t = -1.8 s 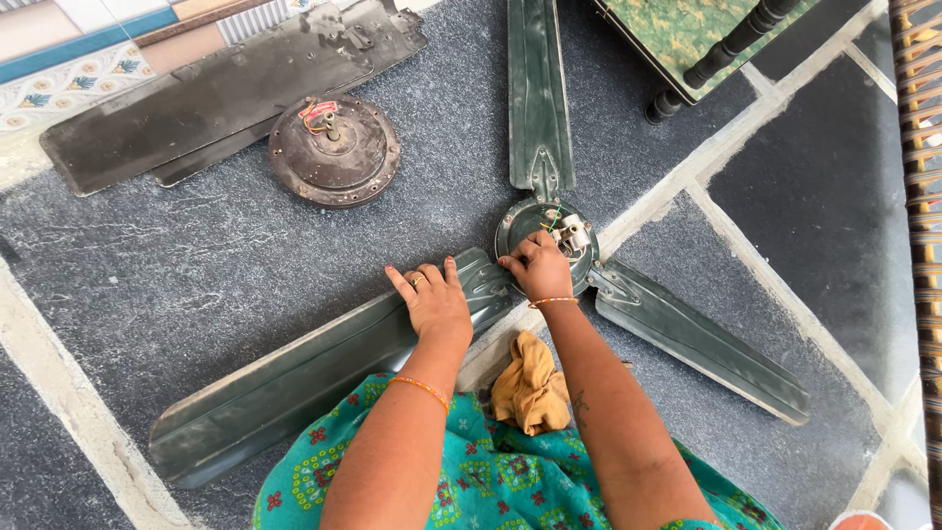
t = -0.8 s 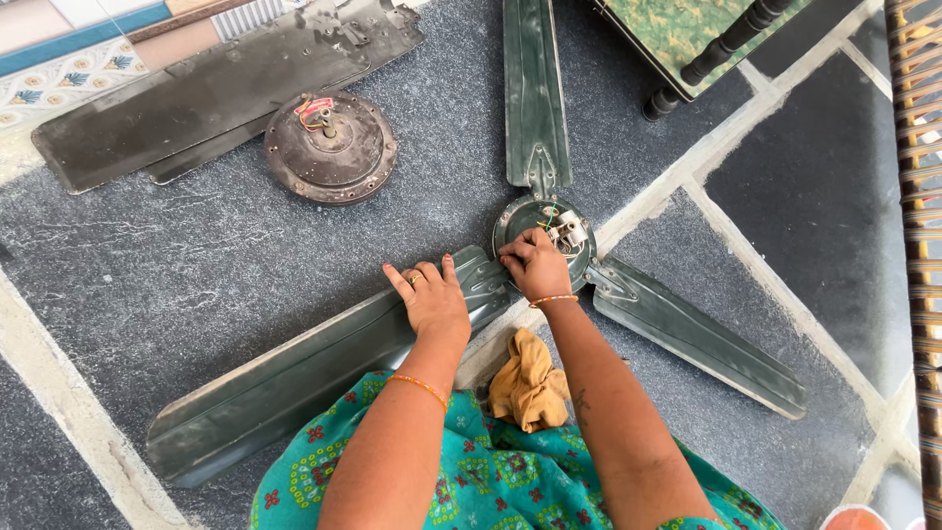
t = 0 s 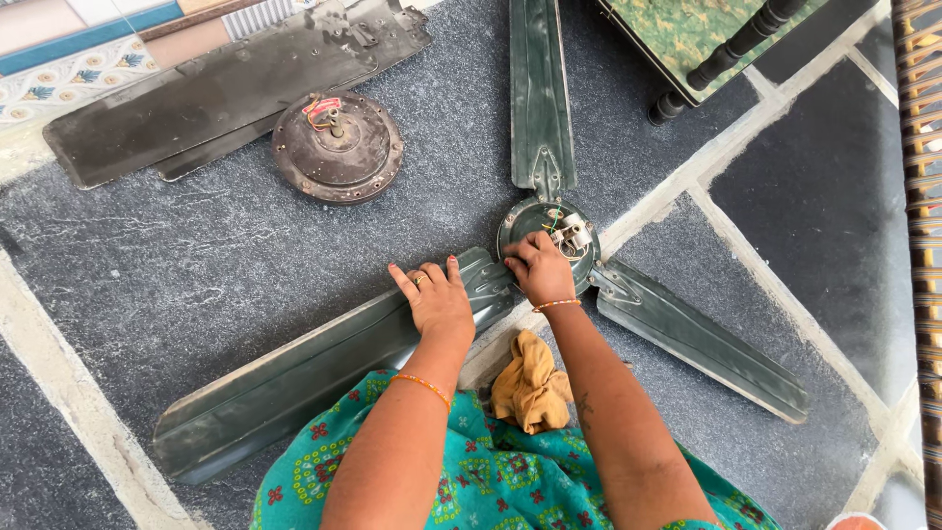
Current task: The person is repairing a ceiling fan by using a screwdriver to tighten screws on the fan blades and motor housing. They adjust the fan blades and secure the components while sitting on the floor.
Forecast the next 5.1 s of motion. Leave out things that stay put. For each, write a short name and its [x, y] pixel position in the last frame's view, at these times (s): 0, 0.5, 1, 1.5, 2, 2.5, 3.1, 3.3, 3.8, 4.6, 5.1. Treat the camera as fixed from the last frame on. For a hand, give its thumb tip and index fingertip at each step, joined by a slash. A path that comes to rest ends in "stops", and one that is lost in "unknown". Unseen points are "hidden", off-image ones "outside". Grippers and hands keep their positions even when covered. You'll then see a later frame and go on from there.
yellow-handled screwdriver: hidden hidden hidden hidden [642, 322] [627, 328] [626, 346] [628, 352] [632, 317] [531, 236] [522, 232]
left hand: [452, 310]/[448, 256] [451, 310]/[448, 256] [447, 292]/[444, 256] [461, 360]/[450, 263] [461, 360]/[455, 264] [460, 360]/[449, 265] [447, 305]/[444, 263] [448, 304]/[444, 262] [450, 298]/[446, 257] [449, 302]/[445, 255] [448, 306]/[444, 254]
right hand: [507, 260]/[510, 255] [505, 260]/[511, 255] [580, 310]/[580, 292] [641, 364]/[641, 344] [654, 350]/[659, 316] [623, 348]/[642, 327] [635, 376]/[647, 376] [637, 373]/[655, 382] [668, 311]/[682, 293] [554, 227]/[562, 200] [541, 219]/[548, 193]

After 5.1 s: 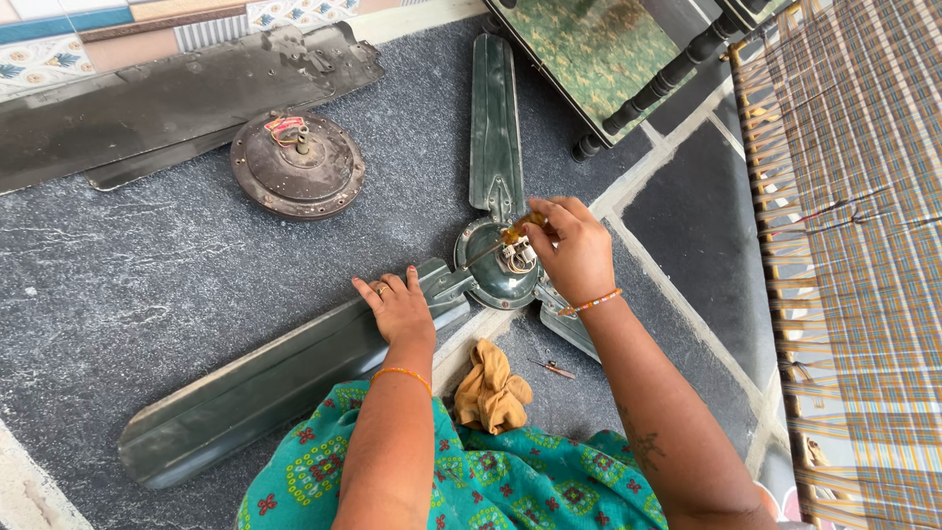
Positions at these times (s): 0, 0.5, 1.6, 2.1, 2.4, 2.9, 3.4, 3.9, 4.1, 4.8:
right hand: [526, 227]/[532, 203] [532, 223]/[528, 202] [523, 212]/[518, 196] [516, 201]/[535, 200] [521, 197]/[546, 203] [530, 216]/[545, 186] [519, 207]/[533, 192] [533, 222]/[531, 182] [518, 209]/[532, 203] [529, 203]/[550, 193]

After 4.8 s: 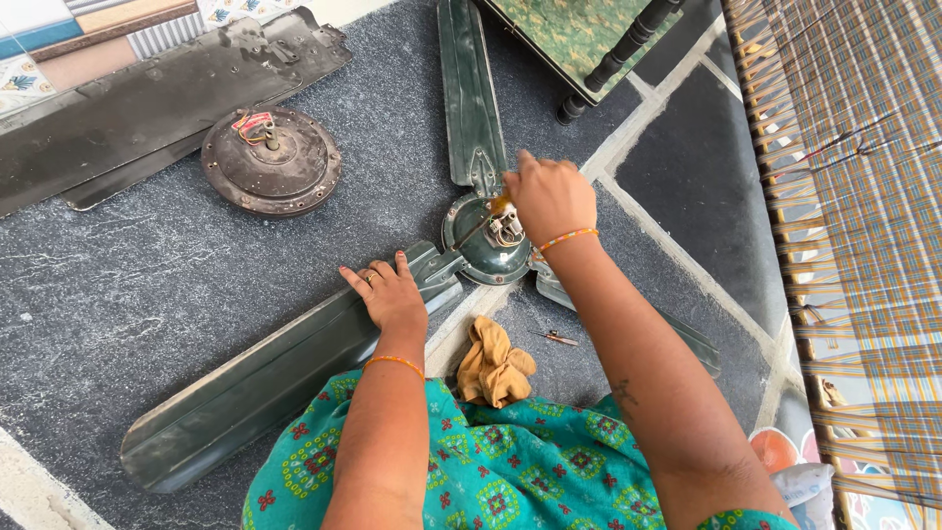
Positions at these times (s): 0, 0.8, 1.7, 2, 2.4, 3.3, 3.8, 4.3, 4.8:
yellow-handled screwdriver: [496, 211] [494, 212] [499, 215] [497, 216] [478, 216] [479, 217] [481, 217] [475, 226] [461, 237]
right hand: [503, 174]/[525, 161] [497, 202]/[526, 190] [496, 195]/[527, 195] [499, 217]/[532, 189] [473, 212]/[497, 181] [479, 208]/[484, 201] [489, 210]/[492, 205] [494, 202]/[494, 195] [485, 200]/[487, 195]

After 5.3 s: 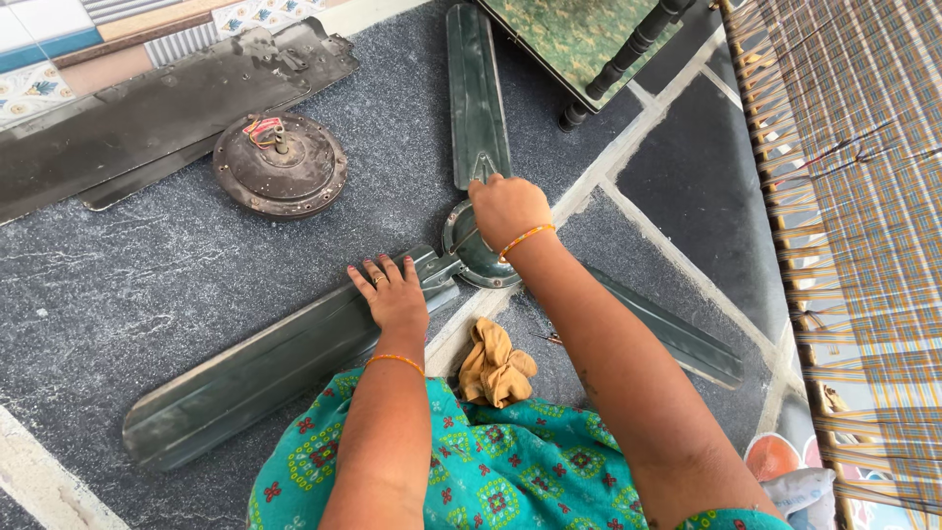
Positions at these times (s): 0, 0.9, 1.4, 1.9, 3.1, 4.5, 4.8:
yellow-handled screwdriver: [473, 234] [479, 217] [482, 208] [500, 212] [486, 202] [469, 217] [475, 218]
left hand: [409, 303]/[405, 252] [480, 241]/[500, 205] [435, 292]/[407, 229] [418, 302]/[405, 236] [423, 304]/[393, 222] [422, 313]/[389, 229] [423, 315]/[388, 230]
right hand: [489, 207]/[484, 197] [501, 213]/[504, 198] [499, 208]/[500, 198] [510, 207]/[508, 191] [495, 193]/[491, 187] [489, 198]/[489, 189] [487, 212]/[500, 194]

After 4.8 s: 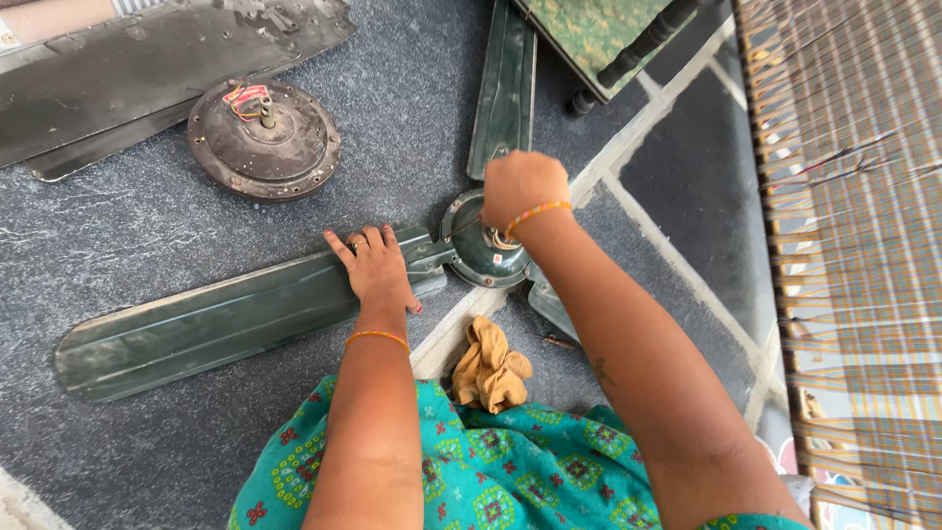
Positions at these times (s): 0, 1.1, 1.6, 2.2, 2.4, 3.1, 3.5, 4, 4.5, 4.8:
green three-blade ceiling fan: [489, 238] [494, 238] [495, 238] [495, 237] [494, 237] [494, 237] [494, 236] [502, 237] [519, 248] [521, 243]
yellow-handled screwdriver: [478, 218] [491, 218] [490, 215] [478, 207] [476, 206] [482, 213] [479, 215] [566, 256] [670, 330] [644, 325]
left hand: [415, 315]/[382, 224] [417, 316]/[386, 224] [418, 317]/[388, 224] [420, 315]/[389, 223] [420, 314]/[388, 224] [420, 314]/[387, 226] [418, 314]/[386, 227] [432, 309]/[403, 212] [457, 311]/[403, 225] [458, 320]/[406, 239]
right hand: [491, 212]/[506, 195] [505, 211]/[509, 210] [504, 207]/[508, 208] [483, 200]/[483, 193] [486, 199]/[483, 192] [496, 200]/[500, 183] [501, 192]/[499, 179] [570, 271]/[589, 268] [669, 332]/[664, 349] [646, 329]/[648, 337]

